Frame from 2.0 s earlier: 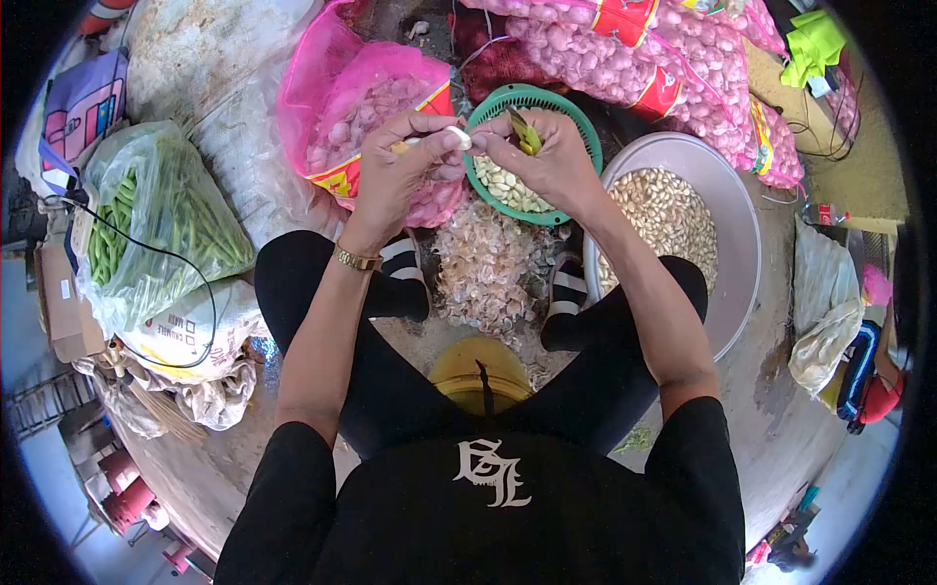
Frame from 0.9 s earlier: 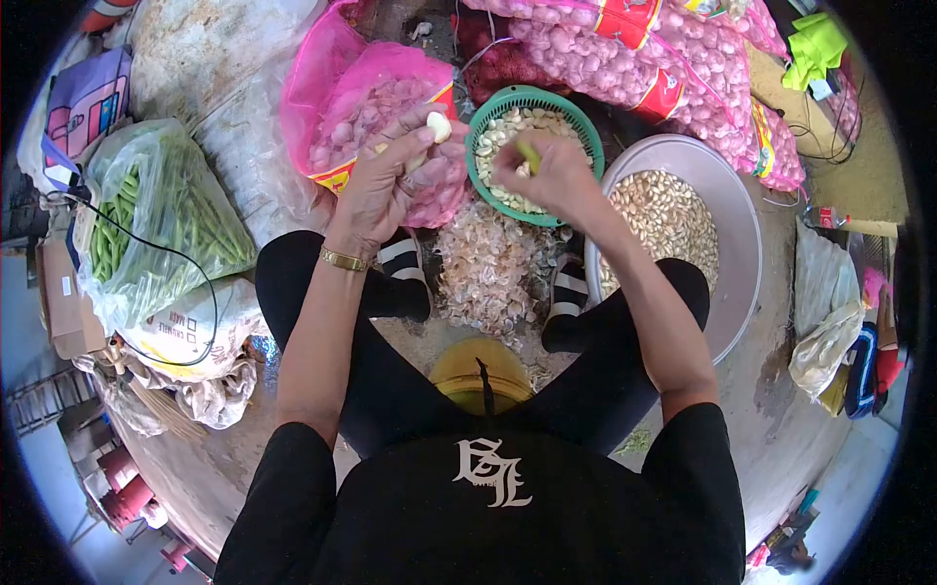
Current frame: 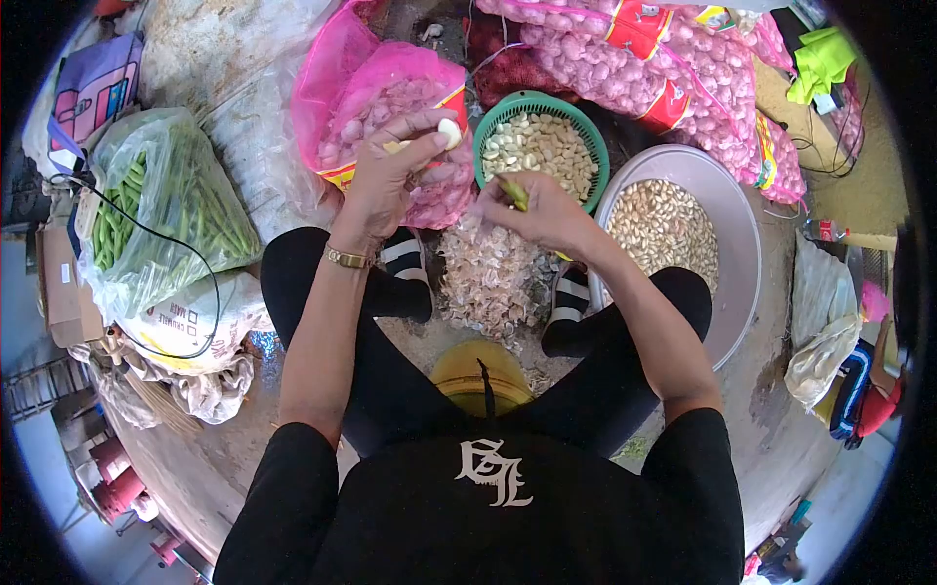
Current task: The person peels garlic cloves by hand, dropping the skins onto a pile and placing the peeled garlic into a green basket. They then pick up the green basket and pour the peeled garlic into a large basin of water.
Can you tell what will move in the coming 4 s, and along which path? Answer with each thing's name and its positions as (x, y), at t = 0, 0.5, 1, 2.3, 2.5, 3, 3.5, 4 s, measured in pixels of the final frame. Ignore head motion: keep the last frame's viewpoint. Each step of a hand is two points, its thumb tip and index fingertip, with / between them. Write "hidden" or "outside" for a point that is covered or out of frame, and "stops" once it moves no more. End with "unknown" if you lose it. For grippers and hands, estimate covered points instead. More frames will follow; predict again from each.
small yellow-handled knife: (521, 200) (538, 167) (514, 201) (538, 165) (542, 179) hidden hidden hidden
garlic clove: (448, 133) (475, 156) (446, 125) hidden hidden hidden hidden hidden
garlic clove: hidden hidden (424, 152) (483, 143) (490, 131) (474, 124) (481, 132) (485, 131)
garlic clove: (394, 146) (438, 164) hidden (454, 161) (427, 148) (421, 145) hidden hidden
left hand: (442, 134)/(449, 117) (470, 158)/(479, 145) (428, 121)/(445, 111) (469, 123)/(489, 109) (475, 129)/(488, 111) (465, 124)/(478, 119) (460, 129)/(479, 124) (467, 130)/(484, 131)
right hand: (477, 219)/(481, 209) (493, 154)/(491, 159) (477, 222)/(484, 215) (485, 150)/(486, 144) (501, 140)/(493, 146) (518, 124)/(498, 112) (502, 149)/(489, 114) (501, 153)/(488, 116)

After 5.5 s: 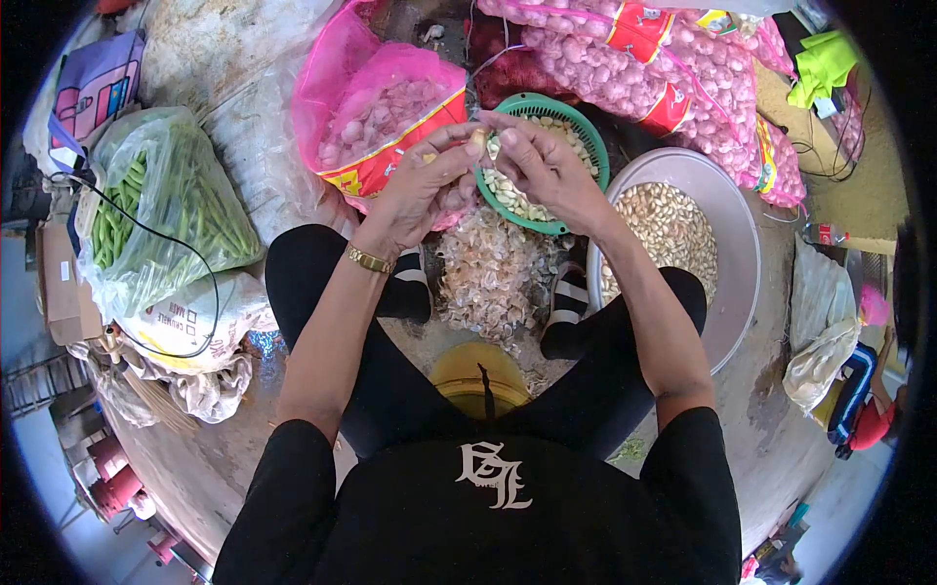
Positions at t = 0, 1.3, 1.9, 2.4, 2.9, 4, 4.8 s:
small yellow-handled knife: hidden hidden (529, 155) (530, 225) (530, 233) (540, 154) (543, 156)
garlic clove: (480, 139) (490, 145) (488, 144) (440, 121) (449, 121) (500, 145) (503, 155)
left hand: (477, 143)/(482, 140) (479, 133)/(488, 141) (492, 154)/(500, 143) (444, 121)/(457, 122) (440, 126)/(452, 107) (490, 160)/(494, 140) (486, 150)/(503, 137)
right hand: (504, 134)/(479, 118) (496, 151)/(506, 161) (498, 147)/(519, 143) (482, 229)/(502, 213) (474, 250)/(493, 230) (508, 145)/(518, 146) (508, 151)/(525, 148)

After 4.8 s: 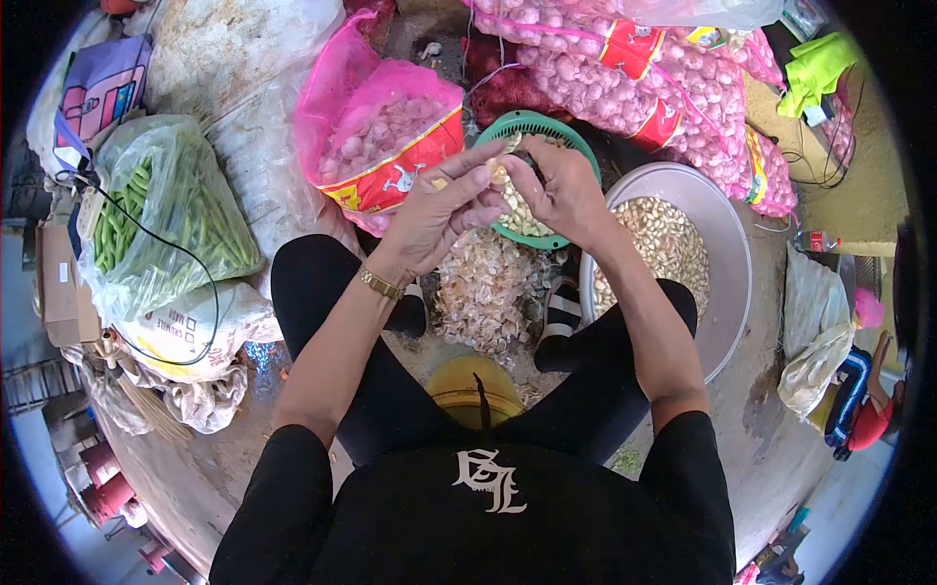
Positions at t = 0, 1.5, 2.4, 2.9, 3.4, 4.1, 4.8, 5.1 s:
garlic clove: (498, 171) (482, 165) (474, 160) (475, 163) (473, 164) (473, 161) (473, 171) (474, 175)
garlic clove: (438, 183) (425, 174) (418, 171) (424, 172) (429, 173) (412, 169) (417, 174) (421, 175)
left hand: (482, 167)/(498, 155) (479, 177)/(478, 158) (473, 169)/(469, 156) (476, 169)/(473, 154) (480, 175)/(480, 154) (457, 159)/(473, 147) (456, 162)/(480, 153) (463, 166)/(481, 157)
right hand: (503, 167)/(519, 164) (502, 176)/(505, 170) (491, 172)/(498, 161) (489, 174)/(491, 158) (498, 170)/(502, 163) (498, 188)/(503, 183) (490, 176)/(499, 165) (491, 186)/(498, 176)

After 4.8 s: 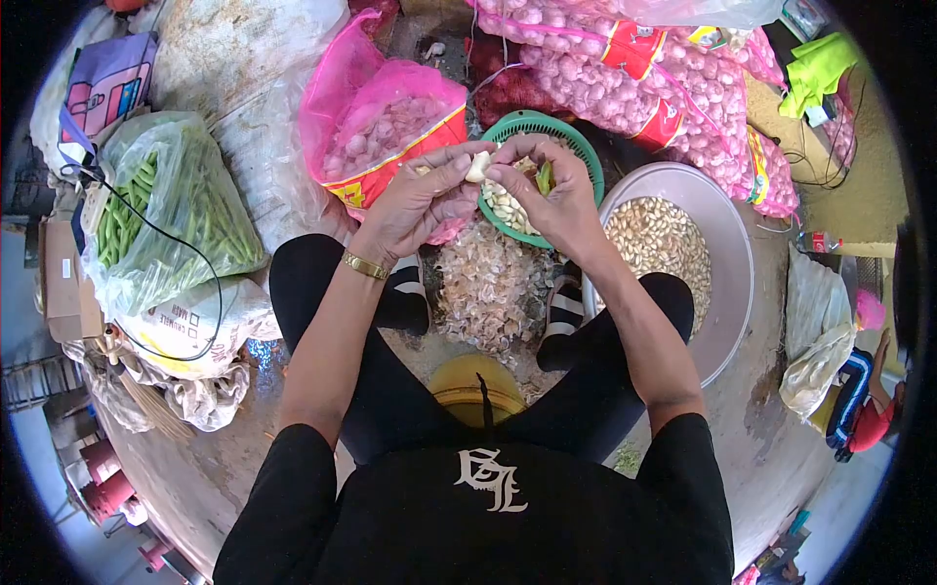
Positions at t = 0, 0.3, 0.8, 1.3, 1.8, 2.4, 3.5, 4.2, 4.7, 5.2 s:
small yellow-handled knife: (545, 178) (538, 185) (518, 237) (546, 184) (560, 169) (540, 181) (544, 224) (514, 168) (523, 193) (531, 218)
garlic clove: (477, 167) (478, 171) (459, 148) (479, 159) (487, 150) (495, 172) (480, 154) (474, 161) (467, 160) (447, 142)
left hand: (461, 158)/(484, 150) (467, 162)/(485, 154) (441, 142)/(459, 136) (466, 159)/(476, 146) (467, 147)/(482, 136) (482, 135)/(519, 134) (477, 169)/(474, 150) (476, 171)/(473, 154) (465, 162)/(472, 147) (445, 147)/(448, 122)
right hand: (495, 172)/(503, 161) (495, 182)/(502, 172) (498, 246)/(487, 231) (498, 174)/(495, 161) (524, 154)/(520, 156) (505, 179)/(509, 155) (497, 149)/(482, 173) (485, 153)/(482, 160) (491, 157)/(505, 163) (498, 230)/(497, 211)

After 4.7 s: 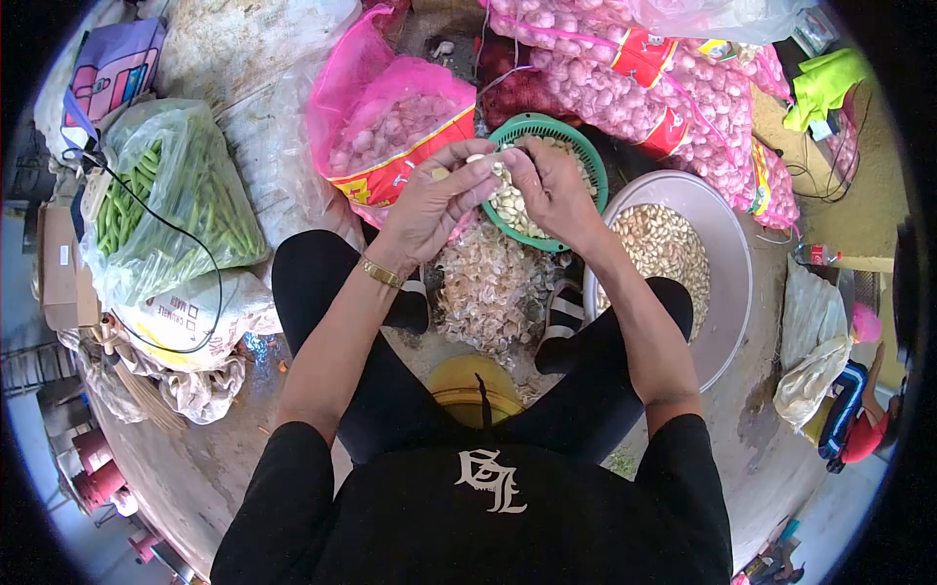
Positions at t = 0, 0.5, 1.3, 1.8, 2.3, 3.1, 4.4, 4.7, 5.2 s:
small yellow-handled knife: (534, 196) (540, 221) (549, 186) (553, 179) (566, 170) (563, 228) (562, 233) (567, 240) (575, 246)
garlic clove: (480, 161) (461, 142) (489, 150) (500, 150) hidden hidden hidden hidden hidden
garlic clove: (439, 173) (417, 163) (435, 175) hidden hidden (499, 156) (504, 153) (505, 153) (505, 165)
left hand: (479, 163)/(486, 148) (460, 147)/(462, 122) (484, 164)/(486, 137) (484, 149)/(503, 138) (522, 178)/(494, 123) (484, 152)/(501, 147) (500, 162)/(504, 154) (502, 166)/(505, 155) (508, 172)/(515, 158)
right hand: (505, 159)/(517, 166) (507, 232)/(508, 213) (503, 163)/(495, 168) (511, 152)/(507, 153) (524, 158)/(523, 156) (522, 150)/(518, 157) (519, 145)/(507, 172) (519, 144)/(515, 189) (514, 153)/(517, 168)

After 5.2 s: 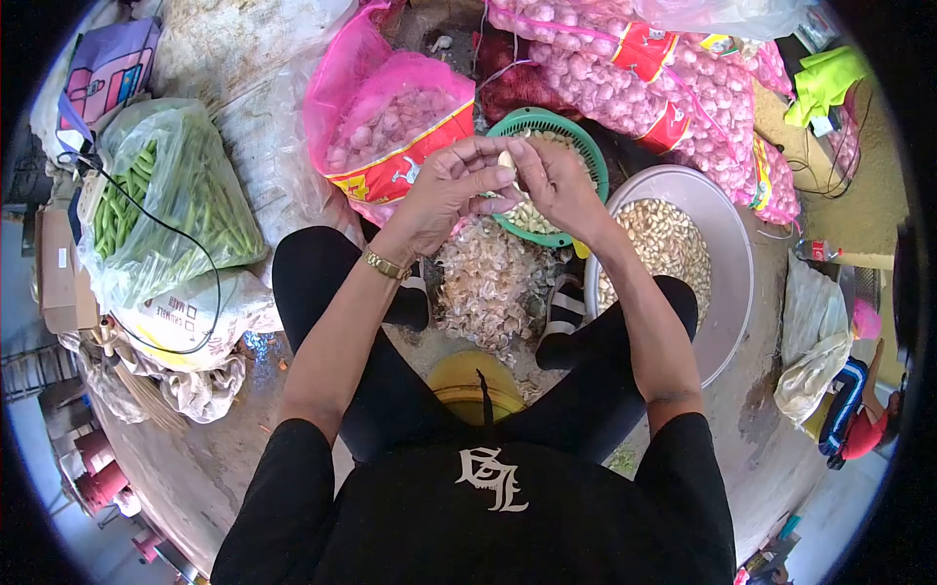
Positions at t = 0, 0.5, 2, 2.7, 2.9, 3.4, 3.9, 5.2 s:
small yellow-handled knife: (577, 243) hidden (562, 200) (553, 183) (550, 192) (556, 182) (541, 177) (547, 181)
garlic clove: (505, 161) (500, 160) (509, 158) (501, 155) (483, 142) (490, 151) (489, 152) (472, 150)
left hand: (508, 169)/(516, 153) (486, 158)/(489, 146) (499, 164)/(502, 147) (493, 154)/(502, 136) (474, 142)/(484, 124) (478, 153)/(487, 133) (480, 157)/(482, 141) (461, 148)/(464, 133)
right hand: (515, 148)/(518, 164) (514, 190)/(513, 192) (526, 151)/(517, 158) (519, 164)/(521, 165) (514, 178)/(517, 175) (513, 168)/(510, 156) (505, 167)/(506, 163) (505, 185)/(512, 181)

